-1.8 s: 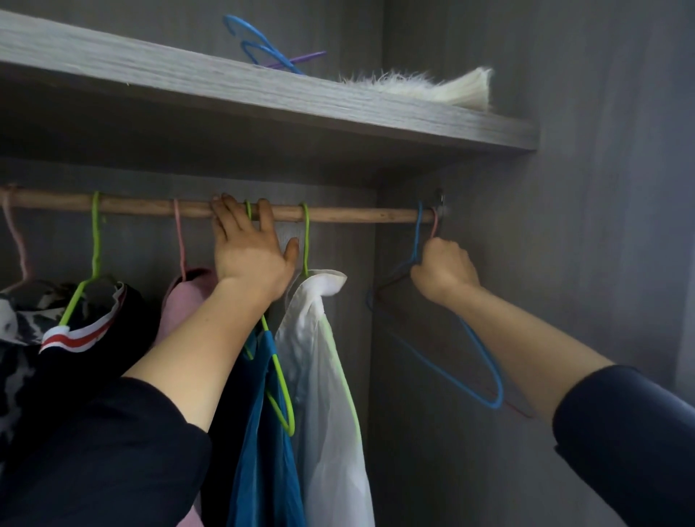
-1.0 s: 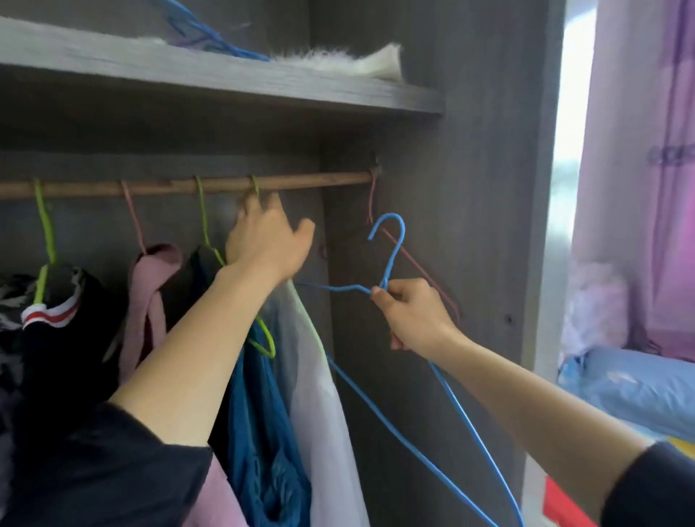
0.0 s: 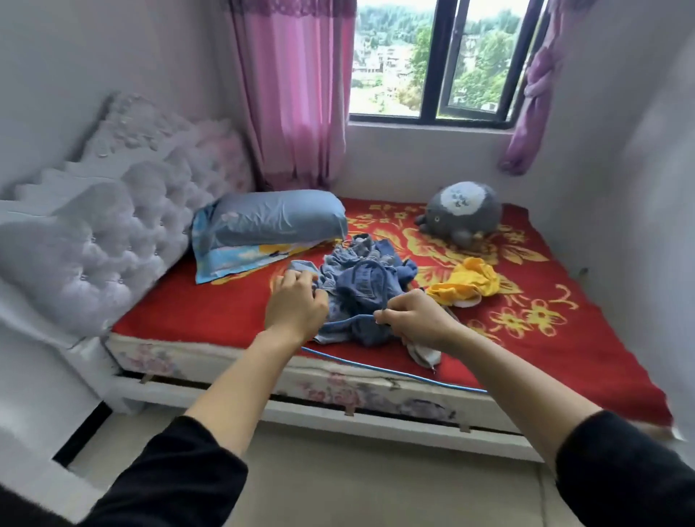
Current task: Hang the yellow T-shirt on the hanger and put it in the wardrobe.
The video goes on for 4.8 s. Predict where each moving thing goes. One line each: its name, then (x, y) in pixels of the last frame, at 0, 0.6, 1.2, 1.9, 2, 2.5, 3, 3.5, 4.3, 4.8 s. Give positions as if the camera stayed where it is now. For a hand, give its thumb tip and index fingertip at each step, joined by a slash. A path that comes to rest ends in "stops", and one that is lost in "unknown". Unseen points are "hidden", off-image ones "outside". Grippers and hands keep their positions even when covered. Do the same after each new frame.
blue hanger: (380, 342) (495, 283) (517, 271) (521, 289) (521, 285) (530, 227) (534, 189) (550, 198) (555, 196) (531, 198)
yellow T-shirt with white collar: (467, 283) (467, 283) (467, 283) (470, 277) (476, 267) (524, 231) (525, 212) (508, 204) (485, 216) (487, 214)
left hand: (315, 289)/(313, 279) (443, 272)/(437, 271) (473, 283)/(468, 285) (485, 292)/(483, 293) (493, 280)/(489, 283) (524, 209)/(523, 210) (517, 188)/(514, 191) (485, 155)/(492, 150) (480, 163)/(482, 168) (494, 163)/(491, 170)
right hand: (375, 313)/(395, 329) (499, 276)/(503, 283) (528, 275)/(534, 275) (532, 298)/(532, 299) (533, 295)/(534, 295) (527, 231)/(531, 241) (532, 187)/(535, 189) (556, 193)/(557, 196) (564, 179)/(564, 184) (538, 187)/(540, 192)

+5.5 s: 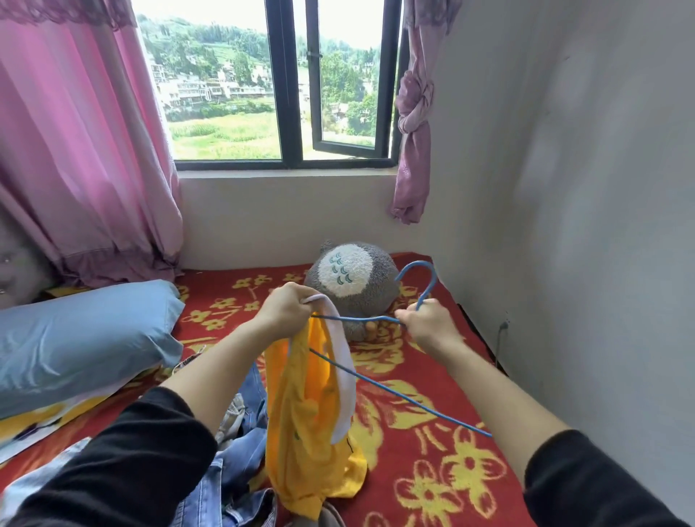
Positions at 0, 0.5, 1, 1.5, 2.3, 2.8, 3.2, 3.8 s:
blue hanger: (386, 350) (362, 349) (348, 382) (324, 358) (304, 344) (302, 341) (297, 338) (298, 303)
yellow T-shirt with white collar: (309, 407) (319, 404) (314, 409) (320, 408) (317, 404) (327, 411) (317, 403) (320, 385)
left hand: (321, 301)/(330, 307) (334, 321)/(341, 309) (299, 318)/(321, 324) (259, 310)/(280, 317) (260, 309)/(270, 313) (295, 311)/(293, 320) (288, 304)/(282, 303) (299, 270)/(289, 273)
right hand: (398, 316)/(406, 335) (369, 323)/(369, 337) (361, 383)/(362, 368) (369, 365)/(381, 369) (419, 355)/(410, 356) (437, 363)/(430, 360) (431, 333)/(427, 330) (360, 274)/(356, 289)

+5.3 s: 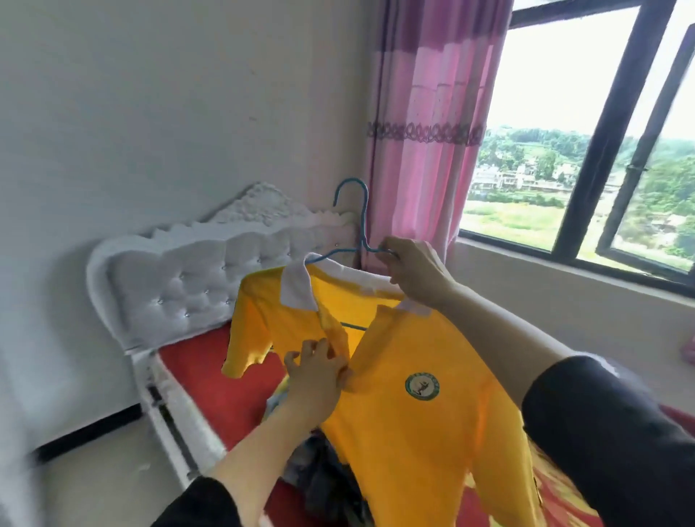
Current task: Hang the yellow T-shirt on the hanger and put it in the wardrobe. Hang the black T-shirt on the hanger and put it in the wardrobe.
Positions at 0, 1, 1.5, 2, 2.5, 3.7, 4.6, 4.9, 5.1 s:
blue hanger: (358, 293) outside outside outside outside outside stops
yellow T-shirt with white collar: (402, 402) outside outside outside outside outside stops
left hand: (347, 364)/(343, 362) outside outside outside outside outside outside outside outside
right hand: (382, 252)/(384, 260) outside outside outside outside outside outside outside outside

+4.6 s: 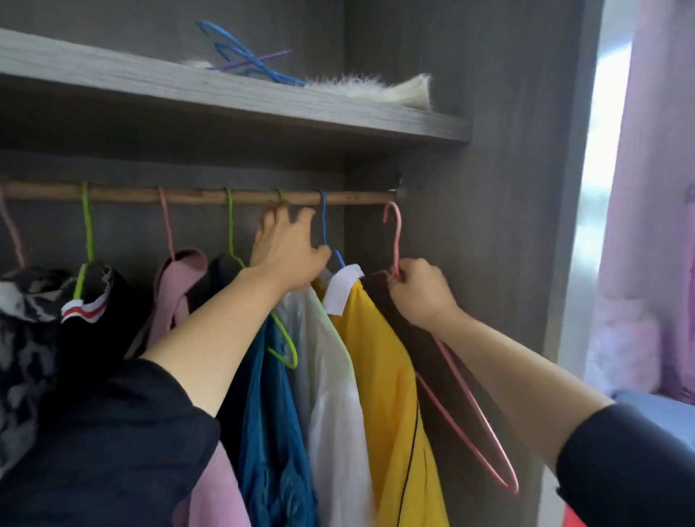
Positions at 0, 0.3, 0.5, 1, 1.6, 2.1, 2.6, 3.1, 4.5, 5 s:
pink hanger: (424, 353) (479, 482) outside hidden hidden hidden hidden hidden hidden hidden
left hand: (326, 244)/(310, 205) (381, 333)/(378, 293) outside/(447, 469) unknown
right hand: (392, 275)/(395, 288) (443, 371)/(430, 383) outside unknown

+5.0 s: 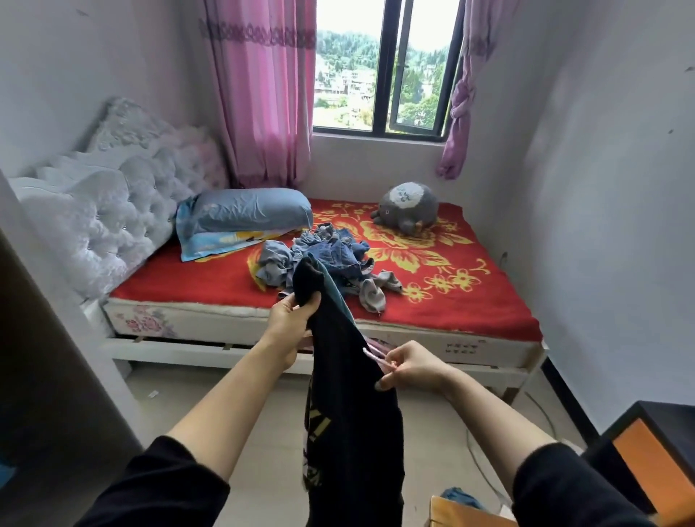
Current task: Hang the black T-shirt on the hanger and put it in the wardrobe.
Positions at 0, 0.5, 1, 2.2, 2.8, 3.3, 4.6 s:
pink hanger: (378, 355) (370, 274) (376, 273) (341, 289) (344, 296) (298, 349) (320, 316)
black and teal printed T-shirt: (350, 407) (327, 407) (335, 423) (281, 444) (300, 444) (293, 419) (311, 411)
left hand: (321, 294)/(323, 294) (276, 339)/(276, 333) (280, 385)/(281, 379) (275, 330)/(281, 340) (280, 323)/(285, 336) (219, 319)/(223, 318) (239, 337)/(233, 348)
right hand: (377, 388)/(392, 379) (382, 312)/(393, 319) (389, 309)/(394, 315) (389, 283)/(375, 289) (377, 296)/(366, 294) (329, 342)/(328, 358) (309, 295)/(319, 303)

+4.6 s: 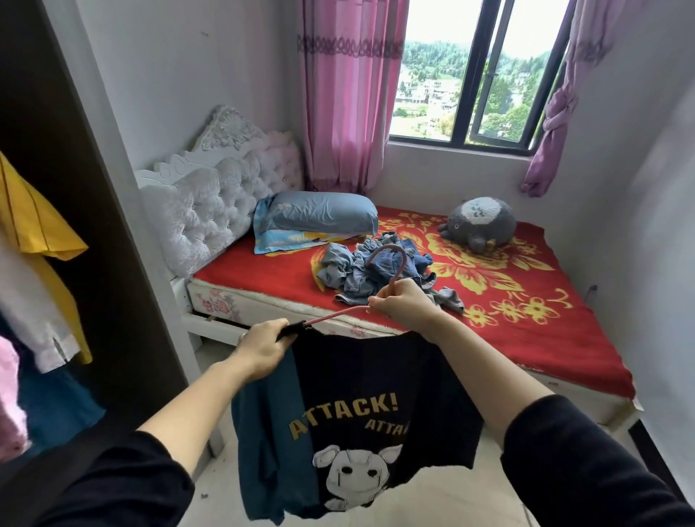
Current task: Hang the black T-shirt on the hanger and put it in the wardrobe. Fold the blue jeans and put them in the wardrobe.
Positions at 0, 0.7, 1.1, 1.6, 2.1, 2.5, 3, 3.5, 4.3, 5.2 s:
pink hanger: (375, 326) (322, 293) (198, 249) (75, 186) outside outside outside outside outside hidden
black and teal printed T-shirt: (353, 418) (316, 381) (246, 353) (138, 264) (86, 200) (35, 141) outside (39, 143) (44, 159) hidden
left hand: (295, 333)/(289, 343) (228, 299)/(227, 310) (132, 268)/(129, 258) (9, 153)/(18, 134) outside outside outside outside (121, 183)/(124, 174) (394, 253)/(394, 252)
right hand: (367, 303)/(376, 312) (321, 276)/(330, 288) (209, 238)/(211, 242) (104, 183)/(111, 189) outside/(7, 100) outside outside outside (173, 196)/(175, 187) (429, 262)/(432, 262)

